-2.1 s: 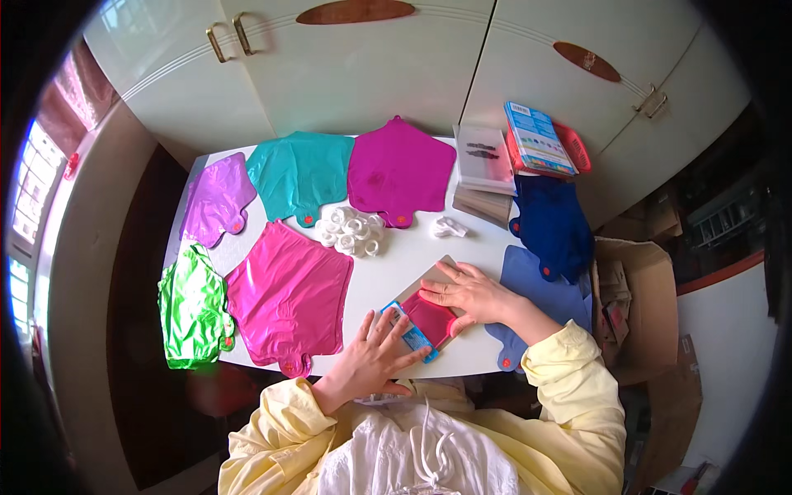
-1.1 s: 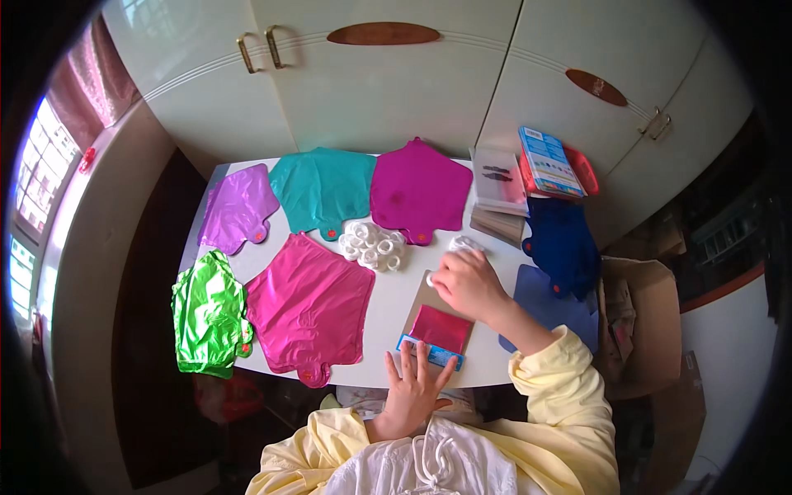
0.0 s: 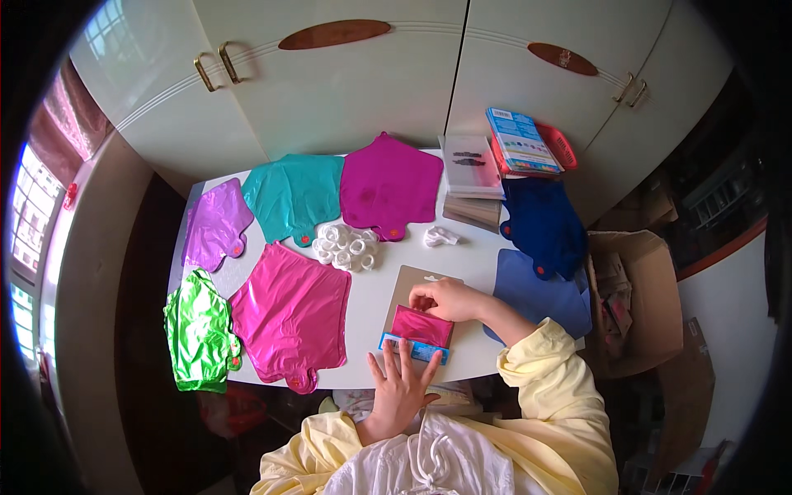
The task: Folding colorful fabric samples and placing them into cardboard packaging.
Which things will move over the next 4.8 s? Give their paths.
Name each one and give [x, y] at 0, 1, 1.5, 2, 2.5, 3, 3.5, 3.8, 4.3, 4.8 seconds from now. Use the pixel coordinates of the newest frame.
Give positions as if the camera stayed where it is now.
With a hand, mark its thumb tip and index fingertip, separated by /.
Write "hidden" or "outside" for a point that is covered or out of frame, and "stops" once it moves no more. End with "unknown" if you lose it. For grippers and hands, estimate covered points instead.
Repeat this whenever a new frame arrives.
cardboard backing card with folded pink foil balloon: [420, 318] [420, 319] [419, 315] [420, 316] [423, 315] [423, 316] [422, 315] [419, 315] [395, 322] [398, 332]
clear plastic bag with printed text: hidden hidden hidden hidden [467, 165] [469, 167] [469, 173] [471, 214] [468, 275] [465, 278]
left hand: [435, 399]/[441, 352] [419, 366]/[438, 347] [420, 363]/[433, 345] [421, 363]/[433, 346] [425, 362]/[430, 349] [427, 360]/[433, 347] [426, 359]/[432, 347] [422, 358]/[431, 346] [393, 365]/[402, 351] [393, 375]/[405, 364]
right hand: [423, 316]/[411, 310] [400, 308]/[402, 295] [411, 275]/[412, 258] [441, 232]/[441, 228] [473, 193]/[468, 185] [475, 195]/[465, 180] [474, 196]/[475, 192] [465, 248]/[466, 237] [465, 307]/[466, 299] [462, 311]/[464, 306]

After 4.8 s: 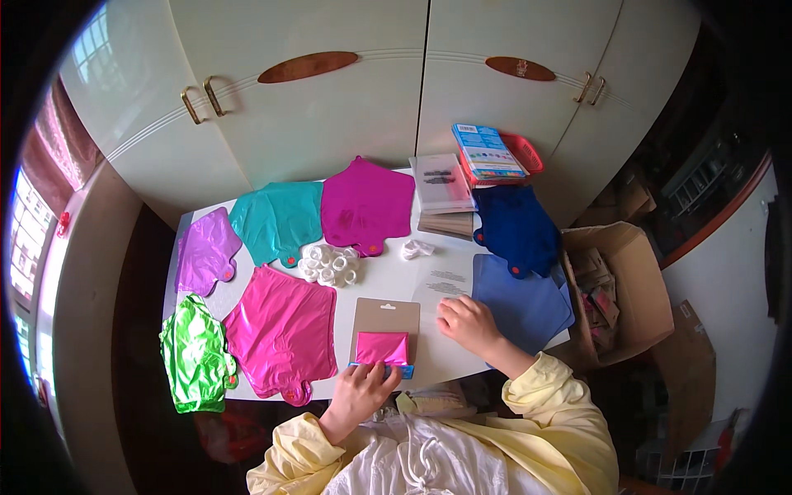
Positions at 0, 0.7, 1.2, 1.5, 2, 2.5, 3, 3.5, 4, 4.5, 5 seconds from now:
cardboard backing card with folded pink foil balloon: [384, 340] [401, 350] [403, 339] [409, 328] [417, 325] [415, 312] [413, 302] [406, 301] [398, 295] stops
clear plastic bag with printed text: [443, 285] [436, 286] [429, 291] [421, 301] [421, 308] [417, 300] [412, 289] [405, 288] [396, 285] [397, 286] [392, 291]
left hand: [383, 382]/[394, 369] [393, 392]/[406, 383] [397, 382]/[409, 372] [403, 371]/[414, 361] [407, 368]/[420, 350] [410, 361]/[420, 341] [376, 342]/[358, 321] [371, 340]/[376, 341] [365, 338]/[368, 346] [368, 340]/[371, 341] [377, 340]/[380, 338]
right hand: [444, 316]/[445, 311] [428, 313]/[427, 312] [420, 329]/[417, 327] [419, 333]/[412, 324] [453, 338]/[443, 323] [431, 351]/[421, 338] [436, 342]/[423, 332] [433, 343]/[422, 334] [430, 334]/[425, 333] [433, 329]/[430, 331] [425, 335]/[423, 335]

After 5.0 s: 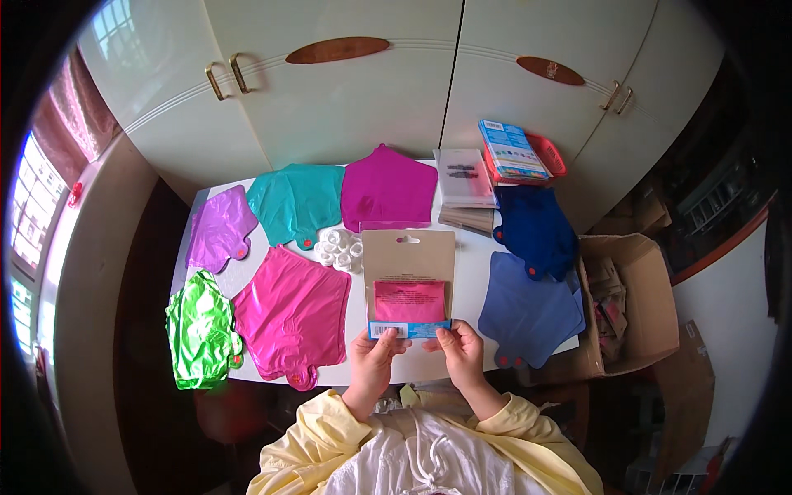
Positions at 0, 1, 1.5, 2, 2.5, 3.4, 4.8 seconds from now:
cardboard backing card with folded pink foil balloon: [410, 286] [410, 320] [413, 337] [413, 345] [408, 331] [414, 321] [404, 314]
clear plastic bag with printed text: [410, 281] [413, 317] [416, 335] [416, 343] [410, 330] [414, 321] [404, 314]
left hand: [389, 330]/[392, 328] [375, 353]/[373, 351] [369, 364]/[367, 359] [370, 368]/[366, 362] [369, 359]/[365, 353] [376, 358]/[353, 331] [397, 364]/[402, 351]
right hand: [439, 329]/[436, 329] [476, 308]/[472, 284] [457, 313]/[452, 309] [470, 321]/[453, 314] [451, 308]/[444, 299] [442, 290]/[444, 290] [473, 219]/[472, 218]

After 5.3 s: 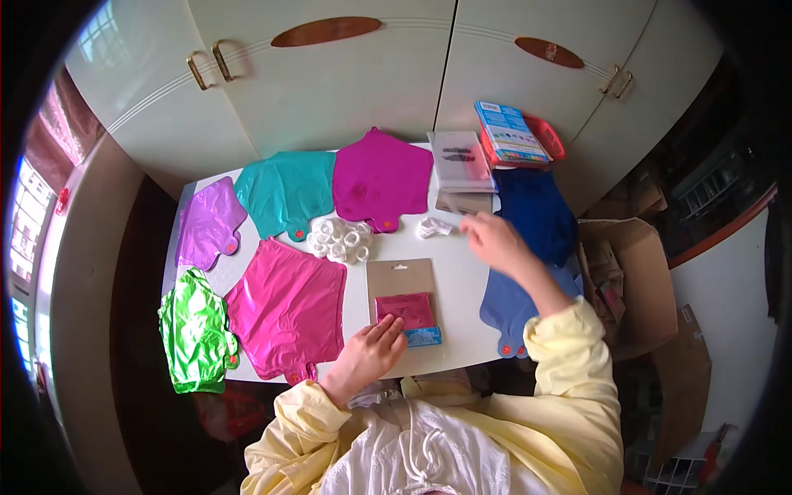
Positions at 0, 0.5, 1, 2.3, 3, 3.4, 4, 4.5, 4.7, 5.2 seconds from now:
clear plastic bag with printed text: [403, 304] [402, 307] [403, 307] [399, 308] [399, 310] [398, 318] [397, 319] [397, 317] [394, 317] [392, 310]
thin clear straw: [455, 212] [419, 392] [442, 349] [428, 299] [425, 304] [425, 304] [425, 304] [423, 305] [420, 304] [419, 300]
left hand: [395, 346]/[396, 337] [392, 346]/[393, 338] [397, 352]/[396, 344] [430, 362]/[427, 356] [419, 363]/[418, 358] [346, 366]/[335, 358] [372, 364]/[370, 362] [374, 355]/[369, 348] [375, 353]/[359, 342] [383, 353]/[371, 333]
right hand: [472, 234]/[467, 229] [422, 421]/[412, 391] [430, 378]/[432, 356] [441, 345]/[431, 333] [438, 365]/[431, 336] [435, 373]/[430, 342] [436, 363]/[438, 349] [429, 347]/[435, 333] [428, 346]/[433, 324] [425, 343]/[438, 309]

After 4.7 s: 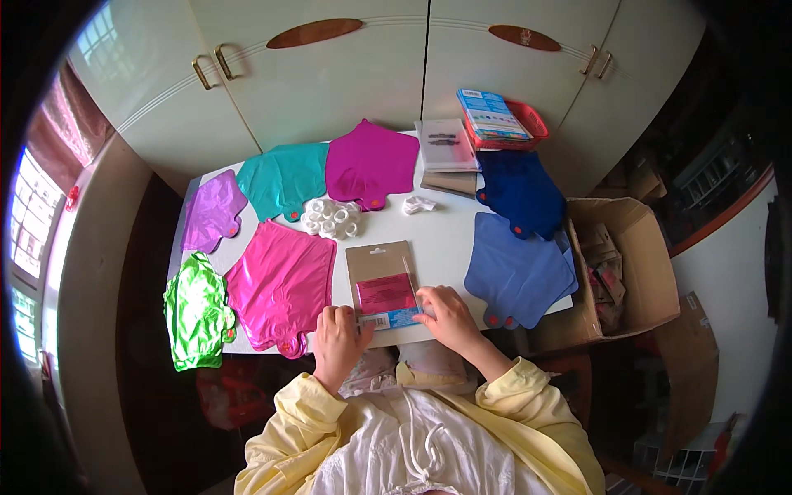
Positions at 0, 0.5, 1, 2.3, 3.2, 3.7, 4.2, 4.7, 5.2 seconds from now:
cardboard backing card with folded pink foil balloon: [384, 286] [382, 283] [389, 278] [475, 292] hidden hidden hidden hidden hidden
clear plastic bag with printed text: [384, 288] [382, 283] [389, 278] [475, 292] hidden hidden hidden hidden hidden
thin clear straw: [408, 277] [408, 274] [424, 270] hidden hidden hidden hidden hidden hidden
pink star-shaped foil balloon: [282, 285] [282, 285] [282, 285] [282, 285] [282, 285] [278, 282] [276, 279] [267, 280] [391, 179]
left hand: [366, 325]/[349, 313] [373, 325]/[363, 306] [372, 317]/[375, 309] [312, 375]/[312, 372] [284, 374]/[286, 379] [246, 371]/[243, 376] [255, 328]/[254, 318] [288, 338]/[261, 290] [291, 339]/[271, 290]
right hand: [417, 319]/[421, 295] [414, 315]/[425, 281] [417, 314]/[421, 311] [474, 278]/[481, 252] [267, 338]/[265, 331] [259, 330]/[266, 323] [261, 319]/[266, 313] [279, 268]/[273, 263] [441, 279]/[435, 243]

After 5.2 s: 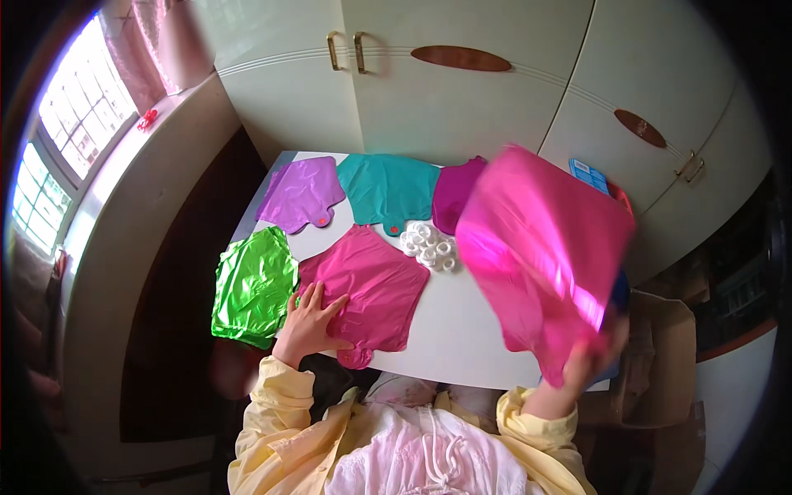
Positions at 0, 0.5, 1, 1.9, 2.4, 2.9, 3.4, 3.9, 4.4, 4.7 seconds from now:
pink star-shaped foil balloon: [544, 254] [485, 312] [502, 325] [510, 318] stops
light blue star-shaped foil balloon: [573, 342] [573, 342] [573, 342] [573, 342] [573, 342] [574, 345] [576, 345] [576, 345] [585, 347] [648, 374]
left hand: [350, 347]/[346, 295] [432, 327]/[440, 298] [507, 264]/[504, 262] [499, 345]/[509, 300] [499, 346]/[516, 309] [529, 360]/[545, 348] [546, 366]/[546, 357] [536, 349]/[545, 326] [533, 350]/[555, 311] [537, 351]/[563, 314]
right hand: [551, 349]/[554, 317] [443, 361]/[447, 353] [427, 362]/[442, 339] [534, 364]/[544, 351] [540, 367]/[541, 359] [555, 359]/[556, 355] [554, 356]/[562, 351] [558, 355]/[557, 356] [567, 394]/[570, 387] [670, 415]/[677, 398]

